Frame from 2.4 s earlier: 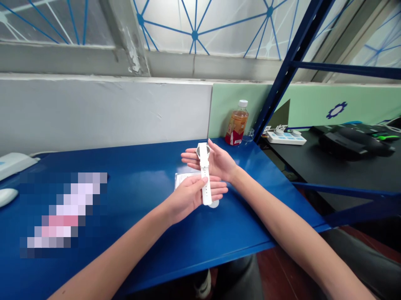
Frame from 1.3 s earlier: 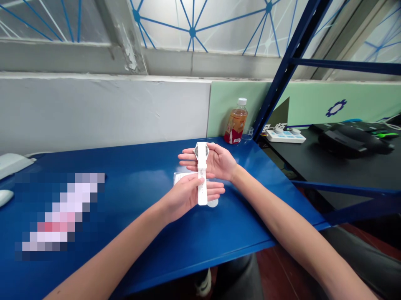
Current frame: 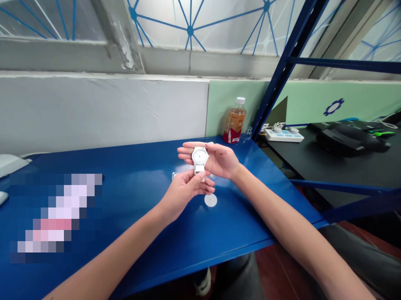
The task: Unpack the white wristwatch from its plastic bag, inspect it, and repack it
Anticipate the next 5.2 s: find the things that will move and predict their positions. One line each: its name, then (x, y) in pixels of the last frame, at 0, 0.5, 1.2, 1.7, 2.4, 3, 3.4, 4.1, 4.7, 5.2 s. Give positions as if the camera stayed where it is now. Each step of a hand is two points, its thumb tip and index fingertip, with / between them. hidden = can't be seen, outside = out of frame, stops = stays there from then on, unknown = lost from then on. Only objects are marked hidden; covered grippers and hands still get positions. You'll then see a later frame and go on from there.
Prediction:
white wristwatch: (200, 159) (200, 165) (201, 162) (202, 163) (195, 158) (206, 169) (206, 169) (211, 170) (212, 174) (203, 174)
clear plastic bag with white insert: (184, 178) (184, 178) (184, 178) (184, 178) (184, 178) (184, 178) (184, 178) (195, 179) stops
left hand: (209, 172)/(211, 178) (209, 176)/(215, 185) (208, 171)/(213, 179) (205, 172)/(214, 181) (197, 166)/(205, 169) (196, 176)/(204, 163) (201, 180)/(200, 158) (198, 186)/(196, 170) (198, 187)/(197, 172) (199, 187)/(198, 173)
right hand: (204, 146)/(186, 145) (203, 143)/(181, 151) (211, 134)/(186, 144) (213, 132)/(185, 143) (215, 131)/(194, 136) (209, 164)/(206, 166) (211, 167)/(207, 162) (219, 166)/(217, 166) (220, 162)/(219, 167) (215, 173)/(204, 170)

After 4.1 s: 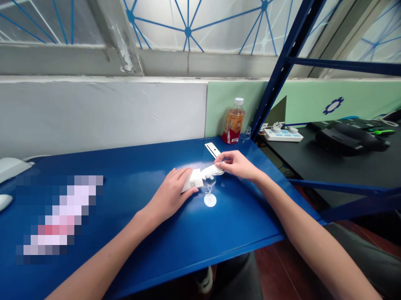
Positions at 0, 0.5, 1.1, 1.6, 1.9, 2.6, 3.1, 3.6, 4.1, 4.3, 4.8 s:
white wristwatch: (211, 171) (212, 175) (202, 175) hidden hidden hidden hidden hidden hidden hidden hidden
right hand: (218, 166)/(216, 167) (219, 163)/(219, 167) (214, 174)/(204, 171) (213, 180)/(199, 172) (221, 168)/(209, 164) (207, 177)/(206, 173) (207, 176)/(203, 175) (206, 181)/(204, 181) (207, 178)/(202, 182) (206, 182)/(200, 178) (203, 192)/(197, 177)

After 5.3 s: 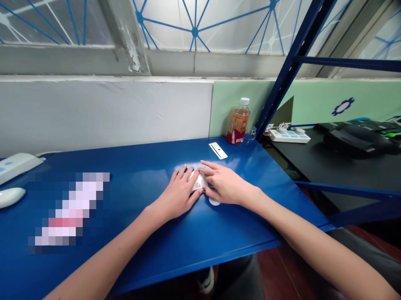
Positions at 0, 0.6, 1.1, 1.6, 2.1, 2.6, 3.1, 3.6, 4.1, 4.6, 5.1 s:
white wristwatch: hidden hidden hidden hidden (208, 172) (207, 175) (208, 178) (207, 178) (205, 179) stops
clear plastic bag with white insert: (199, 181) (201, 179) (201, 178) (205, 176) (206, 179) (208, 183) (209, 184) (208, 185) (207, 185) (205, 185) (202, 184)
left hand: (202, 189)/(199, 172) (202, 188)/(200, 171) (200, 187)/(199, 171) (203, 185)/(210, 166) (203, 178)/(198, 176) (191, 174)/(188, 177) (194, 183)/(195, 182) (203, 188)/(201, 168) (206, 199)/(202, 170) (207, 204)/(203, 170) (199, 194)/(196, 166)
right hand: (206, 189)/(205, 188) (208, 177)/(206, 178) (216, 175)/(207, 170) (214, 173)/(208, 167) (213, 165)/(212, 167) (211, 166)/(213, 171) (212, 170)/(213, 168) (211, 194)/(203, 169) (215, 201)/(205, 167) (215, 201)/(205, 166) (212, 189)/(205, 167)

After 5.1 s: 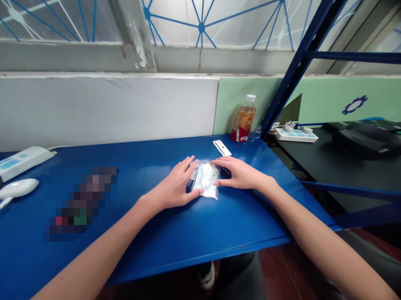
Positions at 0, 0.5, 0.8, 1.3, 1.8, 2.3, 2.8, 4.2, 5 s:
left hand: (203, 190)/(200, 162) (201, 187)/(198, 166) (201, 189)/(197, 167) (202, 187)/(203, 169) (198, 168)/(199, 164) (201, 188)/(202, 167) (201, 192)/(198, 167) (198, 190)/(199, 168) (204, 190)/(200, 168)
right hand: (215, 185)/(209, 164) (220, 187)/(212, 163) (219, 186)/(212, 165) (219, 189)/(211, 165) (217, 169)/(212, 162) (216, 172)/(213, 166) (214, 191)/(209, 167) (223, 173)/(215, 171) (217, 182)/(213, 175)

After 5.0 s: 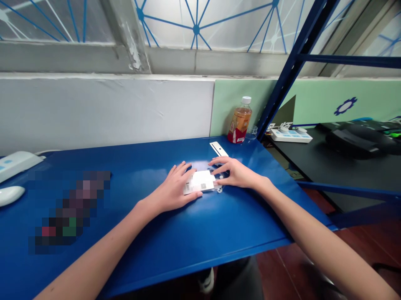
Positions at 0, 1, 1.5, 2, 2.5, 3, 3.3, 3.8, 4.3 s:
white wristwatch: hidden (217, 176) (219, 175) (236, 158) (220, 156) (206, 157) (205, 157) (205, 158) (222, 141)
clear plastic bag with white insert: (202, 182) (202, 180) (200, 180) (199, 180) (185, 178) stops
left hand: (201, 194)/(197, 171) (199, 191)/(195, 173) (199, 190)/(196, 171) (198, 192)/(193, 172) (218, 177)/(220, 174) (212, 169)/(223, 175) (210, 171)/(225, 178) (212, 173)/(226, 179) (208, 163)/(224, 173)
right hand: (214, 186)/(210, 178) (216, 184)/(213, 177) (218, 184)/(213, 176) (230, 151)/(235, 156) (220, 127)/(215, 146) (211, 140)/(193, 142) (210, 140)/(190, 142) (210, 143)/(189, 149) (224, 132)/(214, 129)

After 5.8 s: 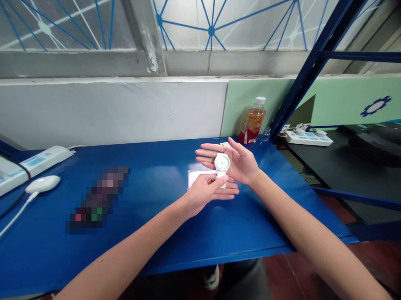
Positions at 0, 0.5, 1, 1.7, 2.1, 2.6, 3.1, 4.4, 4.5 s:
white wristwatch: (222, 165) (221, 165) (216, 165) (227, 168) (222, 172) (222, 173) hidden hidden hidden
clear plastic bag with white insert: (197, 178) (197, 178) (197, 178) (212, 180) (210, 178) (210, 177) (212, 178) stops
left hand: (234, 176)/(235, 183) (231, 172)/(233, 179) (208, 171)/(212, 162) (213, 190)/(214, 170) (211, 185)/(212, 170) stops
right hand: (228, 137)/(204, 146) (226, 140)/(205, 145) (226, 156)/(218, 157) (238, 165)/(234, 165) (227, 171)/(225, 167) (234, 169)/(227, 169) (231, 180)/(217, 166) (224, 180)/(213, 175) (223, 180)/(213, 175)

